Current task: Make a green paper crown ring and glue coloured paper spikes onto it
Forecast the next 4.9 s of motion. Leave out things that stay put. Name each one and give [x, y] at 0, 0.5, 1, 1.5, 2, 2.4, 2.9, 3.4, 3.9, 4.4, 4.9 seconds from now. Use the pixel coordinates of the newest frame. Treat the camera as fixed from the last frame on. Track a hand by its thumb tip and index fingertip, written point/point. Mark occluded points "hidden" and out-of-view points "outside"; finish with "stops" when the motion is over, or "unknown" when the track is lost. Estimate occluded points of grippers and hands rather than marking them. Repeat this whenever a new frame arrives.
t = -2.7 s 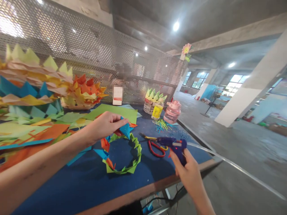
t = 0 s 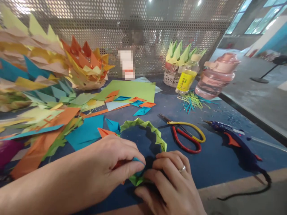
green paper crown ring: [141, 150] [145, 157] [145, 160] [141, 168] [137, 174] [127, 199] [118, 210] [114, 210] [111, 204] [124, 186] hidden
blue folded paper spike: [138, 164] [145, 184] [146, 193] hidden hidden hidden hidden hidden hidden hidden hidden
left hand: [144, 166]/[140, 178] [150, 174]/[131, 192] [144, 176]/[147, 182] [149, 173]/[164, 169] [157, 195]/[164, 181] [147, 187]/[153, 156] [141, 209]/[145, 177] unknown
right hand: [139, 182]/[144, 178] [141, 178]/[149, 184] [144, 177]/[148, 183] [141, 180]/[147, 182] [141, 182]/[148, 183] [135, 197]/[137, 179] [133, 194]/[136, 188] [132, 185]/[137, 185] [144, 185]/[140, 183] [122, 170]/[125, 168] [162, 179]/[157, 196]

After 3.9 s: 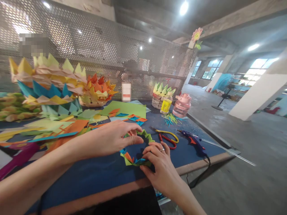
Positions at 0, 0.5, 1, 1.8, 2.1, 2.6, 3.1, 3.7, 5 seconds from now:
green paper crown ring: [137, 148] [142, 144] [145, 145] [149, 145] [148, 144] [134, 147] stops
blue folded paper spike: [140, 161] hidden hidden [138, 148] [136, 149] [122, 153] stops
orange folded paper spike: hidden hidden hidden [141, 121] [139, 111] [124, 113] [136, 137] [147, 132] [144, 136]
left hand: [144, 138]/[144, 134] [126, 112]/[125, 113] [129, 115]/[128, 119] [146, 119]/[144, 117] [143, 110]/[141, 109] [129, 110]/[133, 110] [145, 130]/[147, 127] [150, 132]/[145, 134] [147, 128]/[146, 135]
right hand: [143, 165]/[141, 161] [128, 158]/[131, 155] [154, 151]/[152, 158] [151, 157]/[152, 153] [156, 151]/[153, 150] [145, 143]/[143, 152] [146, 137]/[142, 133] [146, 140]/[143, 143] [187, 140]/[185, 140]

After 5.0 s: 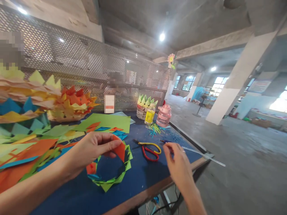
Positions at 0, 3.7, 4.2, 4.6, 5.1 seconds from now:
dark blue glue gun: [170, 146] hidden hidden [144, 159] [177, 142]
orange folded paper spike: [120, 150] [111, 141] stops
left hand: [124, 141]/[123, 149] [115, 134]/[115, 144] [114, 131]/[114, 141] [113, 130]/[108, 140] [114, 131]/[113, 139]

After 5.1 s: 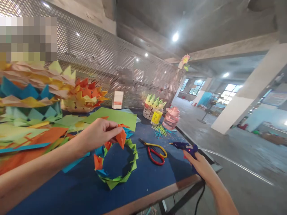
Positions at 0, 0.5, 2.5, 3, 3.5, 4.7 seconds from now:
dark blue glue gun: [187, 149] [182, 153] stops
green paper crown ring: [117, 162] [117, 162] [115, 162] [116, 159] [114, 162] [114, 156]
blue folded paper spike: [102, 173] [102, 173] hidden hidden hidden [111, 156]
orange folded paper spike: [121, 138] [121, 140] hidden [113, 182] [113, 179] [124, 160]
right hand: [184, 151]/[188, 160] [185, 154]/[189, 160] [118, 178]/[120, 178] [124, 170]/[121, 178] [126, 179]/[120, 174] [122, 170]/[119, 167]

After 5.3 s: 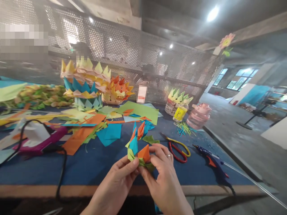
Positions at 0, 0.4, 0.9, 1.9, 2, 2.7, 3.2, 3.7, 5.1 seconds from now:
green paper crown ring: [143, 153] [142, 153] [142, 152] [141, 145] stops
blue folded paper spike: [134, 146] [133, 143] [132, 146] [125, 142] stops
orange folded paper spike: [144, 154] [143, 152] [139, 158] [129, 151] stops
blue folded paper spike: [135, 115] [135, 115] [135, 115] [135, 115] [135, 115] [135, 115] [135, 115] [138, 115] [137, 105]
left hand: [140, 158]/[141, 156] [140, 155]/[136, 153] [140, 159]/[138, 158] [112, 144]/[112, 136] [117, 134]/[116, 128] [133, 111]/[132, 110] [135, 105]/[133, 106] [138, 114]/[137, 112] [141, 108]/[141, 106]
right hand: [142, 163]/[140, 157] [147, 163]/[146, 161] [144, 165]/[140, 164] [150, 152]/[147, 148] [153, 152]/[153, 150] [165, 153]/[162, 159] [167, 155]/[164, 164] [171, 156]/[168, 163] unknown

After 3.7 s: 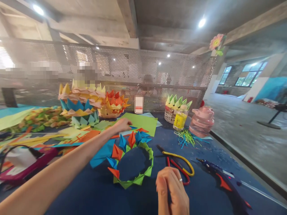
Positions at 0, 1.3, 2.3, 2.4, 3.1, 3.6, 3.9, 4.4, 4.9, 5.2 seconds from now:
green paper crown ring: [133, 164] [133, 164] [132, 168] [133, 169] [135, 169] stops
blue folded paper spike: [133, 127] [122, 118] [114, 109] [116, 110] [120, 119] [112, 128] [108, 133] [101, 140] [101, 142] [100, 143]
blue paper squares: [101, 154] [101, 154] [101, 154] [101, 154] [101, 154] [101, 154] [98, 149] [93, 162] [92, 163] [88, 172]
left hand: [133, 125]/[133, 123] [126, 120]/[126, 119] [118, 111]/[119, 110] [119, 113]/[120, 113] [120, 123]/[121, 123] [106, 146]/[111, 139] [104, 140]/[99, 139] [99, 154]/[99, 147] [98, 155]/[102, 147] [98, 156]/[104, 151]

